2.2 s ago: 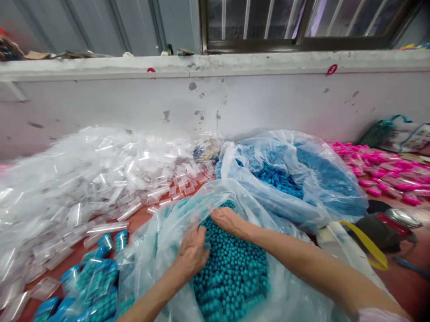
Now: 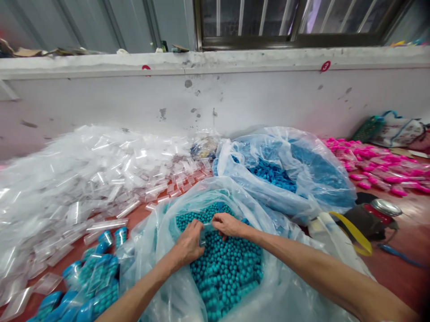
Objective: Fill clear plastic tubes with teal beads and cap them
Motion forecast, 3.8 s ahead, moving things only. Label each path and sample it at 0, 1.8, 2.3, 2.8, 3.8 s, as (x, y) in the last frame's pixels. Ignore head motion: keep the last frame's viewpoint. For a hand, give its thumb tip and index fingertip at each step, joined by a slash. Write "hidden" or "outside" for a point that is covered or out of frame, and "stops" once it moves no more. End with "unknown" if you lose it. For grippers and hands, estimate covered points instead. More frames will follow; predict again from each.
clear plastic tube: (203, 234) (198, 245) (197, 241) (201, 239) (197, 241)
left hand: (198, 245)/(203, 232) (198, 257)/(200, 238) (199, 252)/(195, 228) (209, 245)/(196, 222) (209, 249)/(196, 224)
right hand: (214, 223)/(212, 226) (217, 211)/(214, 217) (223, 198)/(218, 203) (207, 208)/(200, 209) (195, 229)/(193, 229)

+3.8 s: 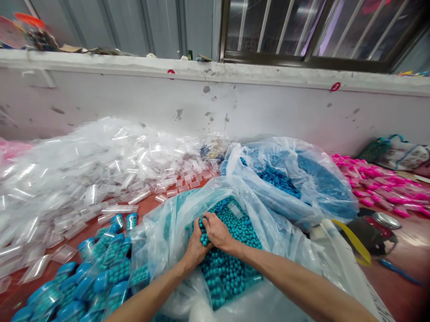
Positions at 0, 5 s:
clear plastic tube: (204, 233) (211, 206)
left hand: (215, 240)/(204, 216) (209, 213)/(210, 209)
right hand: (203, 221)/(200, 221) (213, 212)/(210, 208)

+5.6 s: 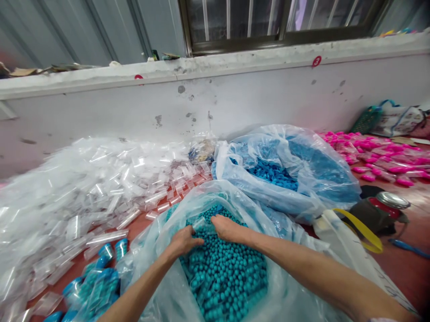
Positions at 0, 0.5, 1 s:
right hand: (218, 229)/(213, 227) (213, 230)/(206, 229) (201, 227)/(199, 223)

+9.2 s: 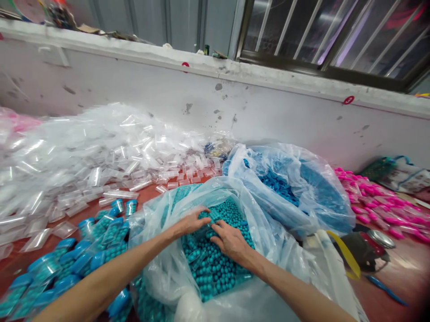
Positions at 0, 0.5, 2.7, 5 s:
left hand: (209, 220)/(211, 215) (196, 230)/(200, 228) unknown
right hand: (213, 239)/(209, 230) (214, 242)/(210, 231) (211, 199)/(208, 198) (186, 224)/(184, 218)

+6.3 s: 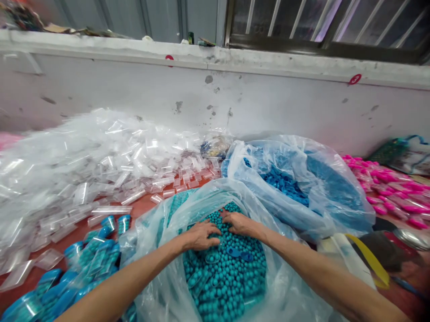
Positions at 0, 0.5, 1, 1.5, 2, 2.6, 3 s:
blue plastic caps: (241, 255) (241, 255) (241, 255) (229, 244) hidden hidden hidden
left hand: (220, 243)/(222, 237) (217, 242)/(215, 247) (215, 237)/(216, 231) (215, 241)/(217, 237) (215, 240)/(219, 241) (231, 255)/(247, 251) (245, 272)/(266, 273)
right hand: (231, 229)/(224, 228) (227, 226)/(219, 224) (215, 236)/(213, 238) (240, 254)/(237, 248) (270, 237)/(271, 214) (282, 239)/(273, 225) (269, 246)/(258, 242)

